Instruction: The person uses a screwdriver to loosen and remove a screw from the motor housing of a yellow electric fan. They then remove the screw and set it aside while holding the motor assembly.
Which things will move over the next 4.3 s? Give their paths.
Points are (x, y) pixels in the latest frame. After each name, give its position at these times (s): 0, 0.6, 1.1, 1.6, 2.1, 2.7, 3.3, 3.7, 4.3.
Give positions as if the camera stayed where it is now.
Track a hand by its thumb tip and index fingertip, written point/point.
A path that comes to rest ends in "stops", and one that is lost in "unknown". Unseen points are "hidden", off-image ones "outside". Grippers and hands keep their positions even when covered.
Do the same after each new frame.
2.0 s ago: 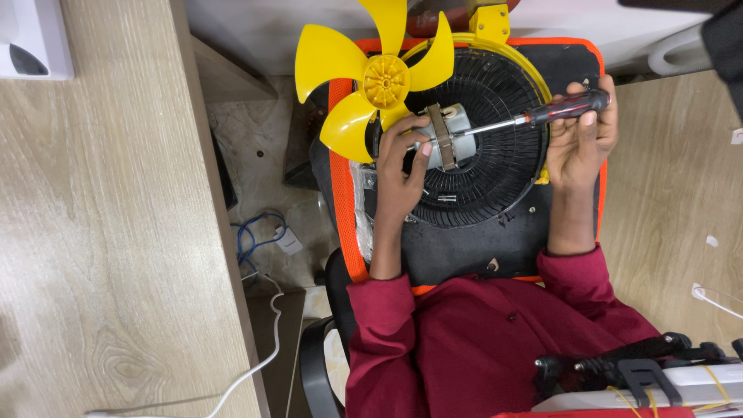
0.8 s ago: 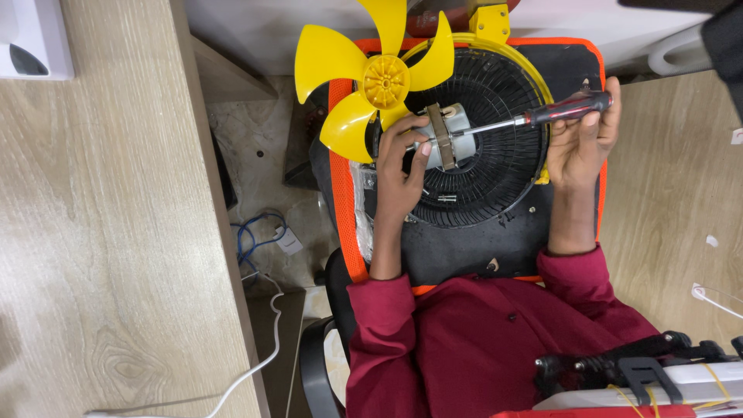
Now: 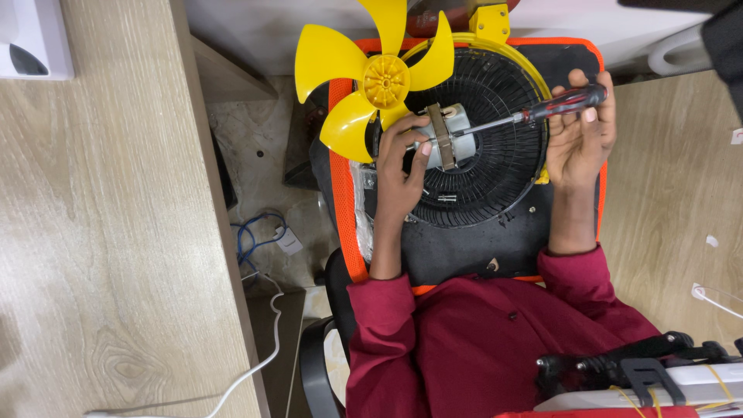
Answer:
left hand: (429, 144)/(426, 136) (429, 144)/(425, 136) (430, 145)/(425, 137) (430, 144)/(425, 137) (429, 144)/(426, 138) (430, 144)/(426, 137) (428, 143)/(426, 137) (408, 140)/(414, 132) (408, 140)/(414, 134)
right hand: (591, 112)/(604, 78) (596, 111)/(604, 83) (592, 111)/(610, 79) (591, 117)/(607, 80) (590, 113)/(613, 79) (593, 117)/(612, 82) (586, 112)/(602, 79) (598, 112)/(620, 81) (532, 141)/(545, 138)

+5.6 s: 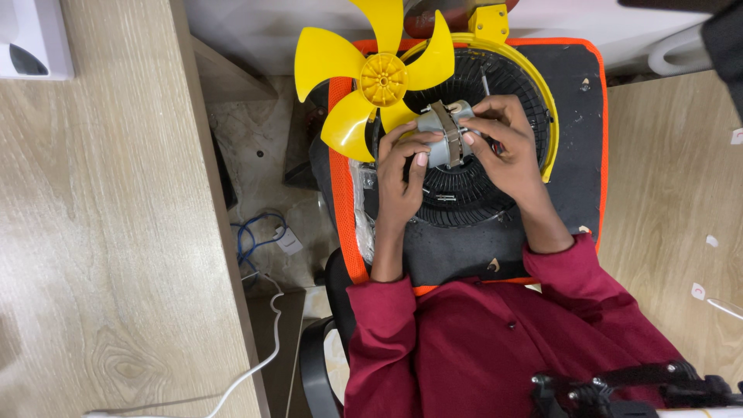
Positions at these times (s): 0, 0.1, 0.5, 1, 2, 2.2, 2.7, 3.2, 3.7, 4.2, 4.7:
long silver screw: (455, 132) (456, 132) (468, 131) (468, 134) (494, 169) (483, 173) (473, 170) (477, 172) (470, 173) (470, 183) (480, 173)
left hand: (424, 150)/(429, 149) (424, 151)/(429, 148) (396, 156)/(398, 149) (399, 159)/(399, 151) (472, 184)/(467, 164) (484, 186)/(480, 160) (475, 176)/(473, 165) (479, 178)/(477, 168) (472, 178)/(471, 165) (478, 184)/(475, 175) (468, 182)/(474, 170)
right hand: (463, 138)/(462, 122) (463, 137)/(461, 125) (481, 129)/(480, 125) (478, 134)/(476, 129) (500, 167)/(504, 161) (493, 167)/(495, 162) (479, 177)/(488, 168) (478, 174)/(487, 169) (473, 170)/(483, 164) (500, 157)/(501, 151) (503, 156)/(495, 149)

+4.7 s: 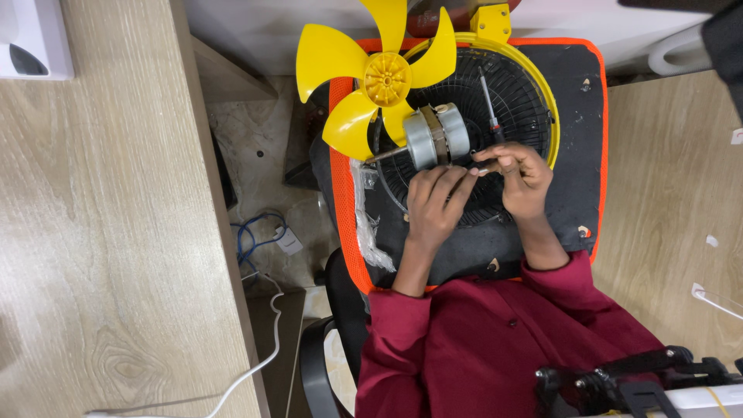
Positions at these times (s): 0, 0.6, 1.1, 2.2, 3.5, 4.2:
right hand: (503, 156)/(495, 149) (480, 168)/(477, 162) (479, 167)/(475, 166) (474, 170)/(473, 163) stops

